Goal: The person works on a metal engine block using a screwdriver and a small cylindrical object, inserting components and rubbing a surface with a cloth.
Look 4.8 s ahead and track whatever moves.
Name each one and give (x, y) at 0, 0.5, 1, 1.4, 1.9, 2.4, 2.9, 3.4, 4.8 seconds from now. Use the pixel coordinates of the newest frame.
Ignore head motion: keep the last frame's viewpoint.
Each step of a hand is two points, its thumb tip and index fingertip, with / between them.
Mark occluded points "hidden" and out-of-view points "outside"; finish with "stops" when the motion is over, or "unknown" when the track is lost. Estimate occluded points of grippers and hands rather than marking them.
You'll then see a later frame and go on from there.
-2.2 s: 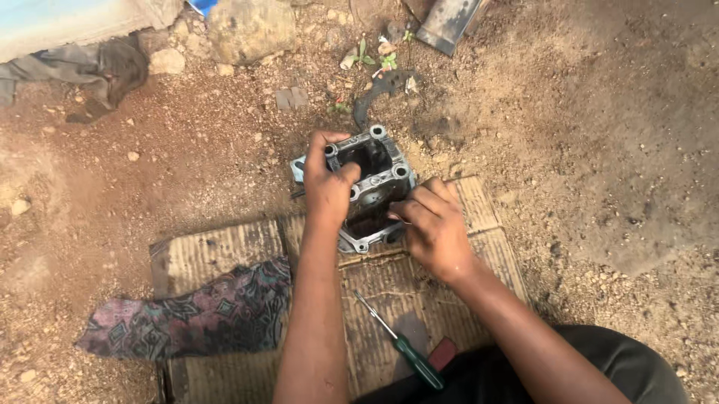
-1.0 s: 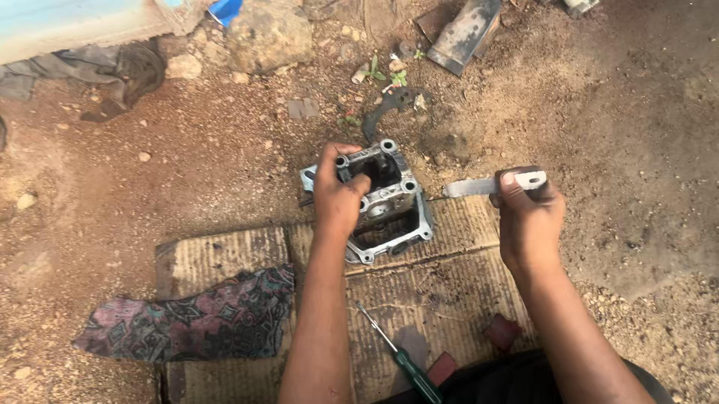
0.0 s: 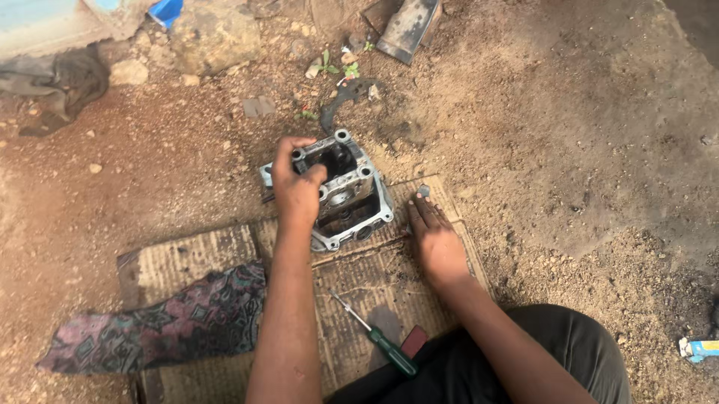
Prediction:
flat metal hacksaw blade piece: (425, 194) (466, 197) (492, 169) (487, 170) (488, 173) (465, 178) (401, 209) (398, 222) (452, 175)
pink and grey patterned cloth: (160, 329) (160, 329) (160, 329) (160, 329) (160, 329) (293, 253) (354, 247) (356, 243) (328, 286)
left hand: (321, 172)/(314, 143) (320, 169)/(314, 143) (318, 173)/(310, 145) (278, 179)/(256, 173) (255, 276)/(234, 271) (279, 205)/(278, 203) (347, 195)/(345, 192) (352, 203)/(342, 179) (334, 258)/(289, 256)
right hand: (410, 236)/(413, 201) (487, 182)/(475, 188) (514, 159)/(505, 167) (514, 158)/(505, 168) (519, 162)/(510, 172) (497, 167)/(486, 172) (419, 216)/(419, 206) (403, 228)/(400, 219) (467, 183)/(464, 178)

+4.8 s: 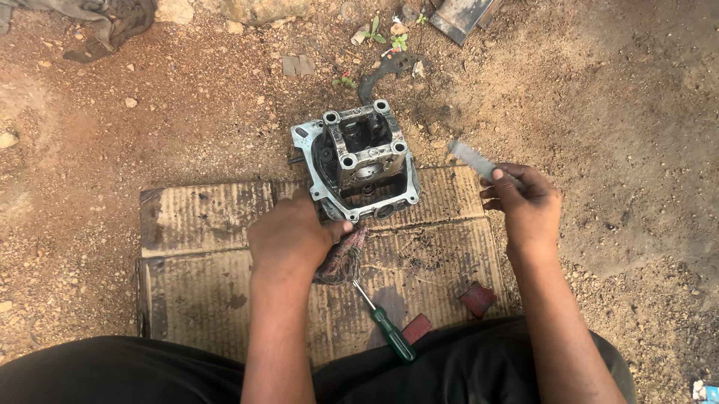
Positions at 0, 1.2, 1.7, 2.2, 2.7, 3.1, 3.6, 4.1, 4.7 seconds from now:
flat metal hacksaw blade piece: (483, 165) hidden hidden hidden (485, 281) stops
pink and grey patterned cloth: (340, 257) (260, 258) stops
green-handled screwdriver: (381, 318) (381, 318) (381, 318) (381, 318) (388, 338) (462, 207) (416, 178) (390, 203) (381, 213)
left hand: (351, 230)/(305, 222) (321, 171)/(311, 189) (326, 180)/(313, 191) (343, 223)/(307, 225) (220, 249)/(205, 202) (322, 154)/(314, 122) (315, 175)/(275, 133) (312, 168)/(285, 128) (314, 167)/(287, 129)
right hand: (498, 175)/(496, 170) (395, 209)/(380, 192) (395, 213)/(379, 195) (461, 281)/(447, 249) (399, 358)/(383, 327) (471, 197)/(482, 193) (421, 164)/(434, 175) (384, 193)/(400, 191) (376, 229)/(389, 205)

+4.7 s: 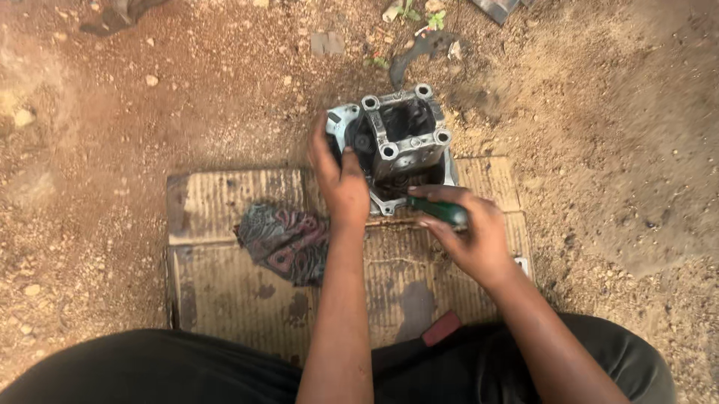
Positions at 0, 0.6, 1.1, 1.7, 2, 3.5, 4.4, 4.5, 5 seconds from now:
green-handled screwdriver: (421, 204) (422, 210) (425, 211) (431, 209) (445, 219) (430, 221) (417, 212) (423, 213) (422, 216)
left hand: (348, 154)/(321, 113) (344, 153)/(324, 116) (331, 159)/(310, 126) (421, 212)/(418, 183) (430, 222)/(425, 185) (404, 200)/(419, 216) (398, 198)/(409, 218) (404, 198)/(416, 217) (397, 200)/(420, 215)
right hand: (420, 222)/(436, 198) (417, 226)/(434, 205) (418, 229)/(436, 205) (415, 221)/(433, 194) (427, 233)/(447, 205) (421, 239)/(438, 220) (539, 196)/(540, 140) (550, 191)/(544, 145) (536, 183)/(533, 146)

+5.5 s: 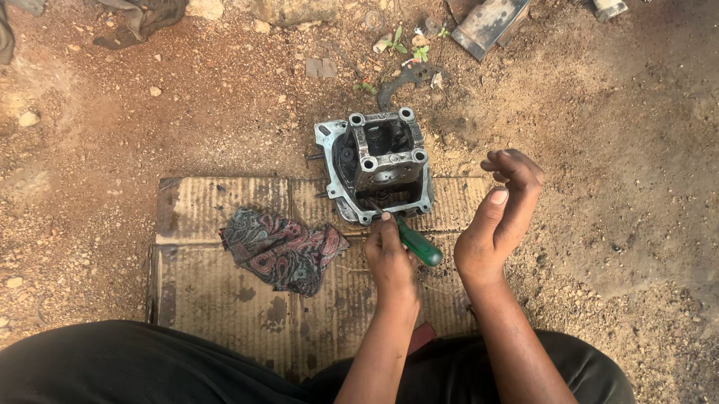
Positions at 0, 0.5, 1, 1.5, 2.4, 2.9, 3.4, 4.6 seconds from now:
left hand: (385, 215)/(400, 230) (377, 213)/(399, 230) (379, 214)/(397, 233) (378, 216)/(395, 230) (377, 212)/(404, 220) (379, 217)/(401, 213) (372, 212)/(401, 219) (369, 214)/(398, 212)
right hand: (501, 190)/(500, 158) (504, 188)/(504, 157) (498, 208)/(516, 159) (487, 220)/(505, 141) (501, 205)/(516, 140) (418, 218)/(438, 144) (513, 220)/(568, 138) (396, 189)/(459, 119)

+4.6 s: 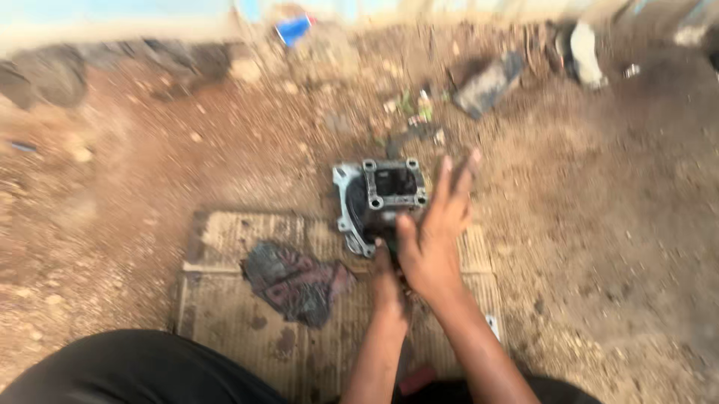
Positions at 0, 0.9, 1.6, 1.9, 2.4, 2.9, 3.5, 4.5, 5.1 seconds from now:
green-handled screwdriver: hidden (411, 248) (411, 252) (414, 253) (414, 252) (417, 253) (418, 261) (439, 212) hidden
left hand: (379, 242)/(405, 242) (390, 236)/(417, 256) (395, 243)/(410, 257) (398, 242)/(410, 258) (398, 243)/(412, 254) (401, 240)/(415, 256) (400, 241)/(412, 249) (371, 136)/(353, 122) (379, 142)/(391, 145)
right hand: (400, 212)/(451, 158) (430, 259)/(419, 227) (413, 289)/(402, 262) (416, 291)/(407, 265) (412, 285)/(405, 261) (418, 287)/(405, 258) (414, 278)/(408, 256) (436, 198)/(437, 199) (463, 214)/(446, 240)

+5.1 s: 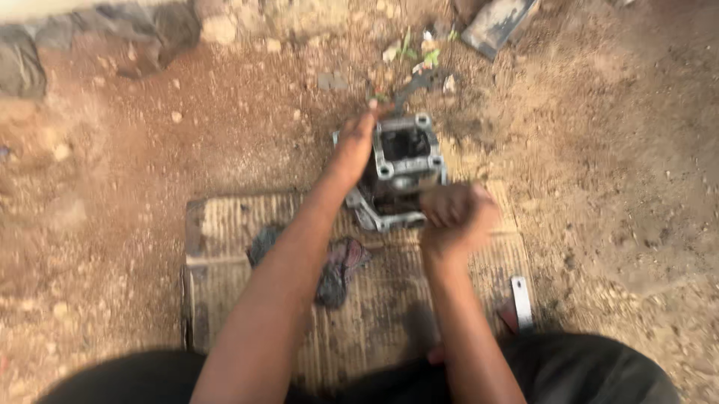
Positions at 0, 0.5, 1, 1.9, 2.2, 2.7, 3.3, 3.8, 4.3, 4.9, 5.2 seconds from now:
green-handled screwdriver: hidden hidden hidden hidden hidden hidden (395, 190) (399, 191) (417, 188) hidden hidden
left hand: (374, 105)/(389, 105) (374, 116)/(383, 101) (373, 118)/(380, 106) (371, 112)/(383, 103) (374, 118)/(385, 110) (369, 105)/(380, 100) (364, 115)/(378, 107) (365, 113)/(379, 107) (361, 114)/(377, 107) (362, 115)/(377, 113) (362, 116)/(377, 114)
right hand: (481, 188)/(461, 218) (470, 191)/(443, 217) (459, 196)/(431, 211) (440, 196)/(425, 218) (453, 192)/(441, 216) (452, 190)/(443, 218) (452, 189)/(437, 212) (471, 192)/(455, 213) (498, 183)/(474, 206) (447, 181)/(437, 208) (442, 178)/(428, 204)

